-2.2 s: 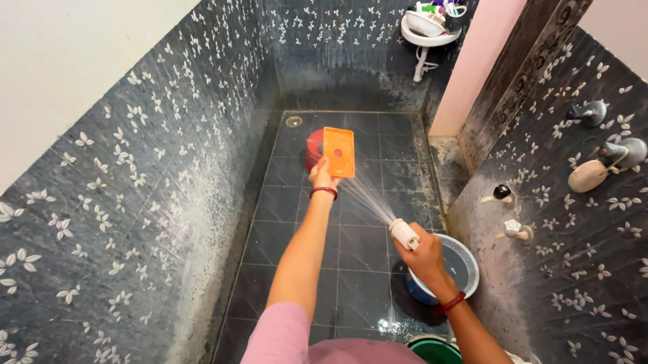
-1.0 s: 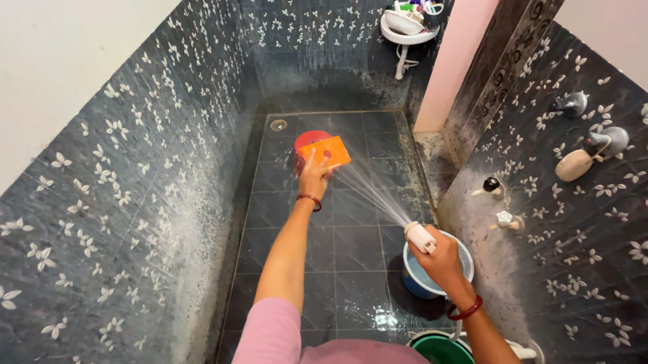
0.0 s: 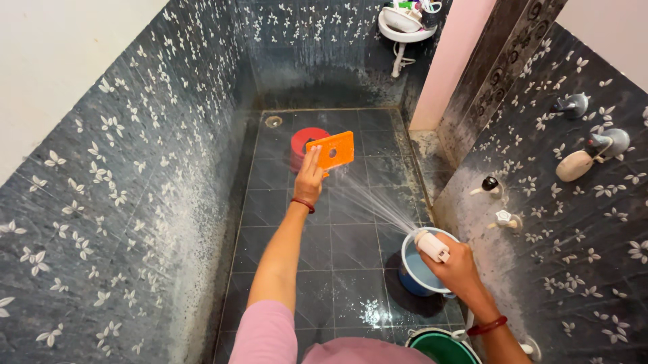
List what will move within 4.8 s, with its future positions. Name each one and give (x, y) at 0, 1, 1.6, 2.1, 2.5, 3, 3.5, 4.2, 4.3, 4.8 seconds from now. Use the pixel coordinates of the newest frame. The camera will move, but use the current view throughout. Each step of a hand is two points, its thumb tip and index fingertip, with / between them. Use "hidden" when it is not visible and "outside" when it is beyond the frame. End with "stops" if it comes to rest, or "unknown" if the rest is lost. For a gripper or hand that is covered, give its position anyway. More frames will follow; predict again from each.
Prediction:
orange plastic soap tray: (332, 152) (332, 155) (338, 157) (338, 154) (344, 159) (342, 159) (344, 154) (346, 154) (347, 156) (349, 150)
white hand sprayer with hose: (431, 246) (434, 250) (439, 248) (442, 253) (434, 254) (444, 261) (443, 265) (432, 267) (435, 265) (440, 267)
left hand: (326, 173)/(319, 171) (324, 173)/(319, 174) (328, 174)/(323, 175) (332, 174)/(325, 169) (331, 160)/(332, 161) (332, 162)/(333, 159) (332, 161)/(336, 158) (335, 160)/(338, 157) (336, 161)/(339, 157) (344, 160)/(340, 156)
right hand: (419, 249)/(424, 243) (421, 252)/(429, 249) (425, 251)/(434, 249) (428, 255)/(433, 251) (423, 258)/(431, 257) (431, 262)/(442, 262) (430, 264)/(442, 266) (421, 268)/(433, 270) (424, 266)/(435, 267) (428, 268)/(440, 271)

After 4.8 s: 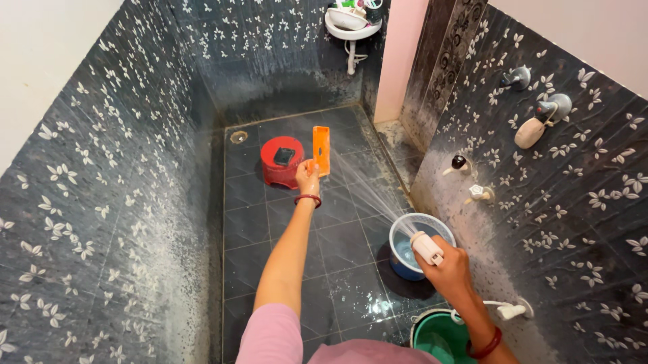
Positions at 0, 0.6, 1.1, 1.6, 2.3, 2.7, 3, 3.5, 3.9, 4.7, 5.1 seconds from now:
orange plastic soap tray: (321, 151) (321, 147) (323, 147) (333, 153) (426, 194) (520, 248) (582, 308) (639, 341) (557, 274) (320, 196) (296, 169)
white hand sprayer with hose: (426, 248) (422, 249) (428, 244) (427, 262) (620, 305) outside outside outside outside hidden hidden
left hand: (318, 161)/(313, 157) (319, 161)/(314, 157) (321, 162)/(316, 157) (334, 164)/(329, 163) (410, 204)/(413, 200) (494, 252)/(500, 248) (550, 308)/(560, 301) (599, 339)/(604, 335) (522, 280)/(532, 274) (301, 208)/(300, 193) (269, 193)/(268, 185)
right hand: (415, 251)/(427, 251) (412, 251)/(422, 251) (416, 247)/(426, 246) (416, 264)/(428, 264) (583, 300)/(598, 299) outside outside outside outside (346, 200)/(337, 190) (316, 169)/(313, 163)

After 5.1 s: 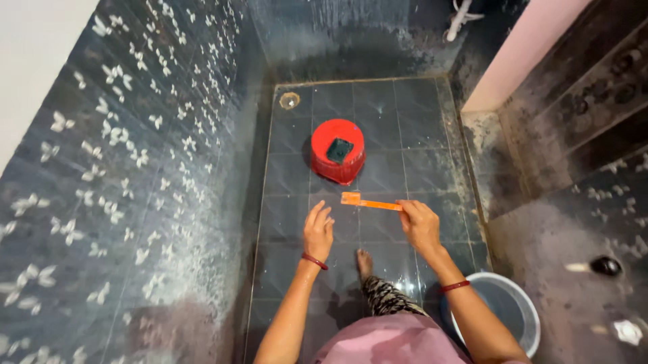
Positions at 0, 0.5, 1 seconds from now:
orange plastic soap tray: (373, 203) (380, 131) (399, 137)
left hand: (330, 221)/(329, 211) (325, 166)/(318, 166) (322, 168)/(315, 169)
right hand: (400, 208)/(398, 201) (396, 143)/(394, 143) (408, 141)/(411, 141)

